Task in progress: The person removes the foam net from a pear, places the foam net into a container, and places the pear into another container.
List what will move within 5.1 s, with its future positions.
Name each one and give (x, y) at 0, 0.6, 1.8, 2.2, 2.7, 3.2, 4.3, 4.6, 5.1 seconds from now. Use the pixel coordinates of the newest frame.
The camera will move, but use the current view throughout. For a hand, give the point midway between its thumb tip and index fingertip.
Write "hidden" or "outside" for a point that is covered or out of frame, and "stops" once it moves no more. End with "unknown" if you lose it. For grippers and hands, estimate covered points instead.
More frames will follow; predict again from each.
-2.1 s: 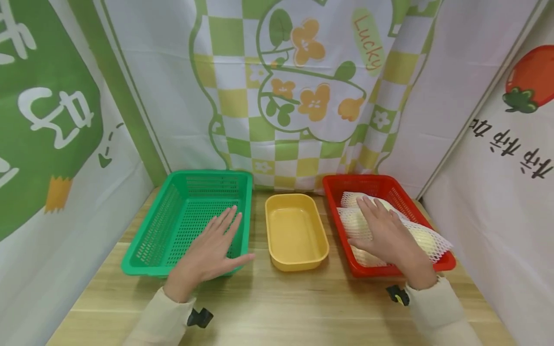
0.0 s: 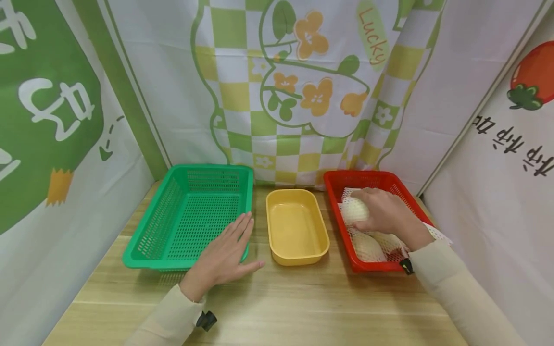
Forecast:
yellow pear: (355, 210) (330, 226) (293, 296) (295, 295) (295, 293) (295, 294) (281, 296) (272, 298) (261, 298)
white foam net: (354, 210) (328, 226) (291, 296) (294, 295) (297, 292) (301, 293) (298, 292) (301, 291) (309, 288)
right hand: (342, 209) (313, 227) (278, 295) (281, 291) (289, 287) (288, 287) (293, 289) (296, 288) (305, 282)

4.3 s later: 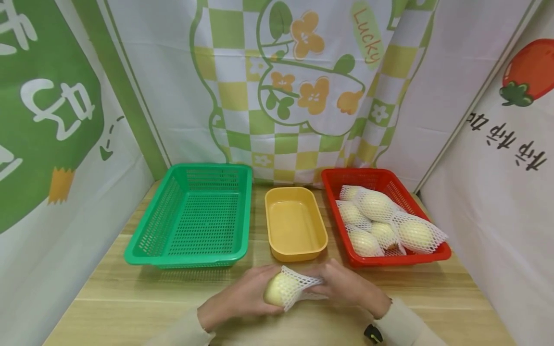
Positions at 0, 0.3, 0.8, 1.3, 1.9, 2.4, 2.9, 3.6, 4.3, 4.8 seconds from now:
yellow pear: (280, 289) (272, 291) (261, 292) (259, 292) (259, 292) (259, 293) (259, 293) (259, 292) (261, 290) (257, 272)
white foam net: (297, 286) (300, 285) (308, 282) (305, 246) (292, 235) (289, 239) (292, 235) (297, 233) stops
left hand: (278, 288) (269, 288) (257, 288) (256, 288) (256, 288) (256, 288) (256, 288) (255, 288) (256, 288) (254, 270)
right hand: (292, 284) (295, 283) (304, 278) (301, 243) (289, 233) (289, 238) (287, 219) (313, 215) (322, 243) (323, 243)

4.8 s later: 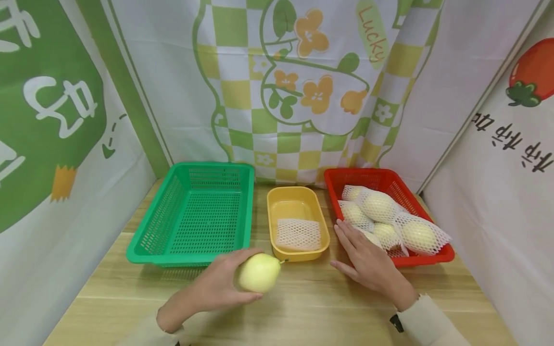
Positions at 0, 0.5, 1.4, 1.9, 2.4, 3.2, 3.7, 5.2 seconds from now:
yellow pear: (260, 273) (229, 214) (235, 233) (232, 239) (224, 241) stops
yellow pear: (379, 207) (379, 207) (379, 207) (379, 207) (379, 207) (379, 207) (379, 207) (369, 201)
white foam net: (381, 207) (381, 207) (381, 207) (381, 207) (381, 207) (381, 207) (381, 207) (367, 200)
left hand: (256, 270) (225, 215) (227, 236) (226, 240) (229, 227) (253, 239) (254, 243) (253, 245)
right hand: (325, 243) (325, 243) (325, 242) (325, 242) (325, 242) (325, 242) (327, 239) (361, 204)

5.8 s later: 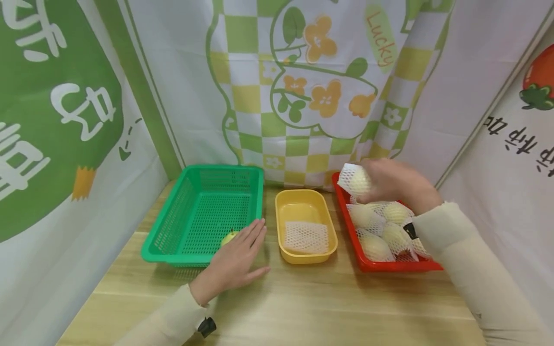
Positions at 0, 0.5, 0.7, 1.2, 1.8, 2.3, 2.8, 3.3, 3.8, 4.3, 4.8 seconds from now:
yellow pear: (360, 182) (321, 244) (311, 268) (303, 290) (306, 284) (306, 278) (305, 277) (305, 278) (301, 279) (294, 282) (283, 283)
white foam net: (354, 180) (315, 243) (304, 268) (297, 290) (305, 284) (305, 278) (305, 277) (308, 278) (308, 278) (304, 282) (310, 284)
left hand: (261, 246) (260, 246) (261, 246) (261, 246) (268, 279) (278, 273) (279, 267) (288, 273) (289, 273) (280, 277) (277, 279)
right hand: (348, 186) (314, 242) (304, 266) (297, 289) (303, 280) (308, 279) (307, 279) (303, 280) (303, 283) (306, 283) (316, 284)

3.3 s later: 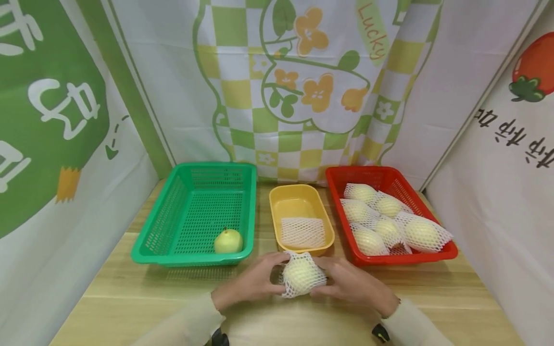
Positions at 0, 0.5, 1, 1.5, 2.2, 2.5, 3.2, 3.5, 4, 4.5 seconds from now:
yellow pear: (300, 275) (296, 276) (289, 280) (278, 281) stops
white foam net: (303, 275) (303, 275) (299, 279) (305, 280) (320, 235) (309, 226) (300, 233) (301, 232) (306, 231) (306, 231)
left hand: (283, 271) (284, 270) (275, 274) (272, 277) stops
right hand: (298, 277) (298, 280) (301, 280) (311, 281) (330, 235) (315, 223) (307, 229) (307, 223) (320, 207) (329, 235)

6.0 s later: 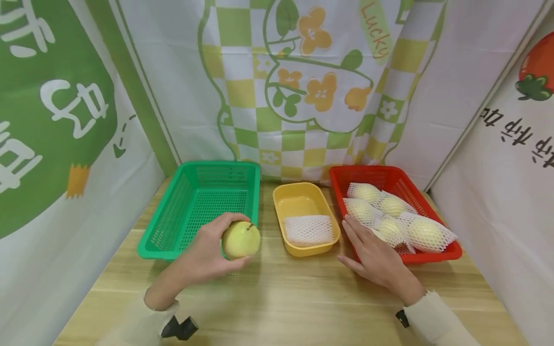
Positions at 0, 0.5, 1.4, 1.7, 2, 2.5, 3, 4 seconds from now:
yellow pear: (241, 239) (204, 228) (206, 240) stops
left hand: (244, 238) (203, 223) (206, 240) (205, 230) (219, 218) (251, 234) (255, 241) unknown

